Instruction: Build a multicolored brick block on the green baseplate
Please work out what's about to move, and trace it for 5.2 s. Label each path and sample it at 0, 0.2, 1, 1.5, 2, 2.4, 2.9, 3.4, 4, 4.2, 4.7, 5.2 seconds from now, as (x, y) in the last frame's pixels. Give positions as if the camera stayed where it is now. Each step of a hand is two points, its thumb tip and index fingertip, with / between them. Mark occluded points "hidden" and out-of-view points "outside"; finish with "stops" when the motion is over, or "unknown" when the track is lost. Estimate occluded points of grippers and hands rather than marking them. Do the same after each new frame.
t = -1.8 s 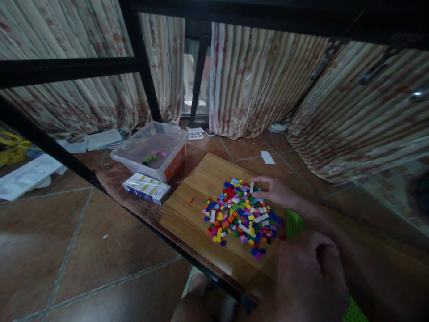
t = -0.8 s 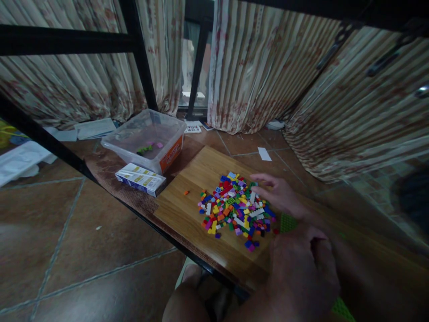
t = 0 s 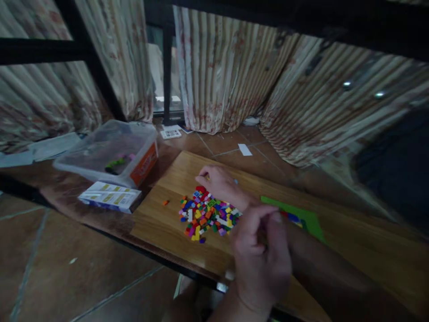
blue brick: hidden hidden (322, 231) (302, 236) (290, 235) (292, 234) (290, 235) (290, 235) (297, 236) (292, 238) (288, 238) (288, 236)
left hand: (275, 217)/(281, 213) (255, 206)/(257, 201) (288, 222)/(284, 217) (285, 226)/(284, 223) (285, 230)/(285, 229) (288, 230)/(286, 229) (287, 231)/(283, 227) (289, 231)/(286, 230) (294, 229)/(286, 236) (291, 230)/(286, 236) stops
right hand: (198, 178)/(200, 180) (222, 181)/(222, 188) (330, 235)/(316, 227) (309, 239)/(303, 233) (298, 240)/(295, 232) (300, 238)/(296, 231) (298, 237)/(296, 222) (295, 237)/(293, 225) (317, 234)/(313, 221) (301, 234)/(309, 217) (293, 233)/(303, 216) (292, 230)/(299, 215)

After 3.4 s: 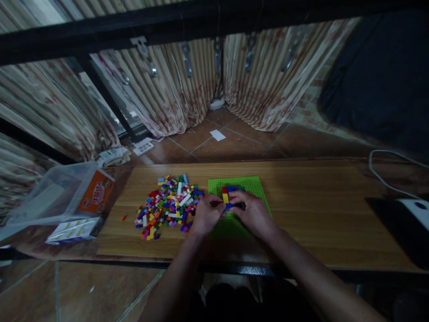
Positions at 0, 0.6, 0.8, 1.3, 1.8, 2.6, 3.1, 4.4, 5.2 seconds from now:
yellow brick: hidden hidden hidden hidden hidden hidden hidden (220, 180) (237, 185)
left hand: (225, 203)/(223, 203) (227, 200)/(224, 208) (227, 201)/(225, 208) (228, 203)/(227, 207) (223, 202)/(225, 209) (166, 189)/(175, 193) (115, 204)/(113, 206) (162, 191)/(164, 193) (224, 201)/(222, 193)
right hand: (232, 206)/(227, 197) (240, 198)/(241, 187) (233, 202)/(241, 185) (232, 203)/(241, 184) (232, 200)/(243, 184) (203, 211)/(200, 203) (179, 214)/(173, 212) (224, 185)/(220, 180) (240, 183)/(235, 187)

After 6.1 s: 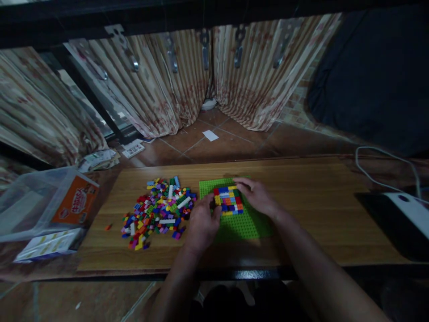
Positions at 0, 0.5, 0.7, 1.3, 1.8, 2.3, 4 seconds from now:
left hand: (218, 207)/(216, 196) (219, 210)/(218, 199) (208, 208)/(208, 200) (187, 203)/(195, 197) (174, 227)/(189, 212) (170, 226)/(183, 216) (163, 225)/(172, 216)
right hand: (238, 185)/(231, 183) (241, 181)/(238, 179) (237, 185)/(235, 183) (223, 190)/(224, 188) (147, 258)/(140, 238) (153, 240)/(149, 236) unknown

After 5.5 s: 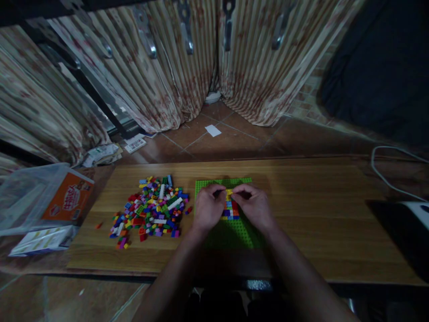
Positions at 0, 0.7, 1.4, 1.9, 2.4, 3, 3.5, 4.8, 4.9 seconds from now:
long white brick: (162, 191) (162, 191) (162, 191) (180, 189) (202, 187) (222, 198) stops
left hand: (224, 192)/(227, 191) (224, 192)/(229, 191) (184, 186)/(186, 180) (161, 191)/(161, 185) (198, 191)/(202, 186) (204, 187)/(207, 188) (211, 195)/(214, 189) (213, 196)/(214, 193) (213, 197)/(215, 194)
right hand: (233, 193)/(232, 194) (233, 189)/(230, 192) (240, 188)/(240, 188) (240, 187)/(239, 188) (240, 184)/(237, 182) (229, 199)/(226, 197) (228, 197)/(227, 197) (227, 193)/(227, 191) (228, 194)/(227, 191)

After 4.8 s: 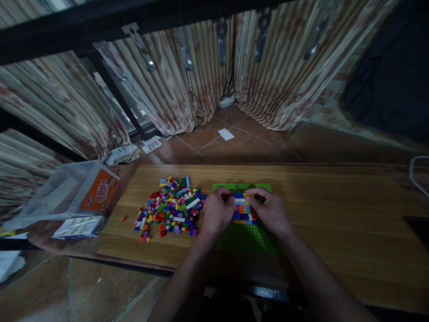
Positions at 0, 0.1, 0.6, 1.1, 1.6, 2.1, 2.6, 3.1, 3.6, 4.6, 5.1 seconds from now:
long white brick: (192, 203) (192, 203) (203, 201) (217, 199) (232, 196) (242, 202) (240, 202) (239, 202) (240, 202) (250, 204) (250, 204)
left hand: (231, 198)/(232, 195) (231, 199)/(233, 196) (203, 196)/(204, 191) (193, 197)/(195, 197) (232, 195)/(232, 192) (225, 197)/(229, 193) (229, 201)/(231, 198) (232, 201)/(231, 197) (232, 200)/(229, 197) (229, 199)/(235, 200) (221, 199)/(225, 194)
right hand: (246, 197)/(245, 195) (246, 197)/(245, 194) (248, 195)/(245, 194) (257, 189)/(255, 189) (247, 196)/(242, 195) (252, 202)/(249, 203) (248, 203)/(246, 205) (246, 202)/(246, 204) (244, 200)/(246, 194) (262, 184)/(259, 187) (241, 194)/(240, 192)

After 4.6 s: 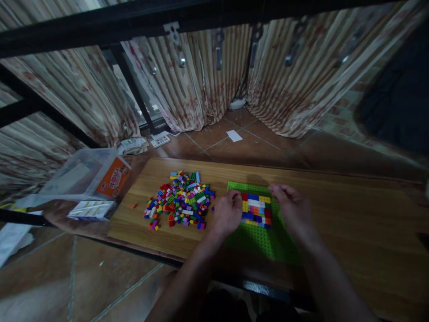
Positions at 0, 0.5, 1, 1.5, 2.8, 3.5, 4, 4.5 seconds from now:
small green brick: hidden hidden hidden hidden (206, 169) (286, 203) (273, 202) (272, 204)
left hand: (238, 196)/(244, 198) (231, 195)/(235, 191) (225, 200)/(235, 198) (209, 202)/(219, 199) (220, 201)/(230, 200) (243, 207)/(246, 205) (247, 203)/(246, 199) (247, 206)/(245, 198)
right hand: (272, 185)/(269, 187) (252, 192)/(250, 190) (226, 206)/(225, 207) (197, 178)/(190, 176) (205, 165)/(200, 164) (291, 202)/(288, 200) (276, 205)/(276, 203) (269, 209)/(276, 216)

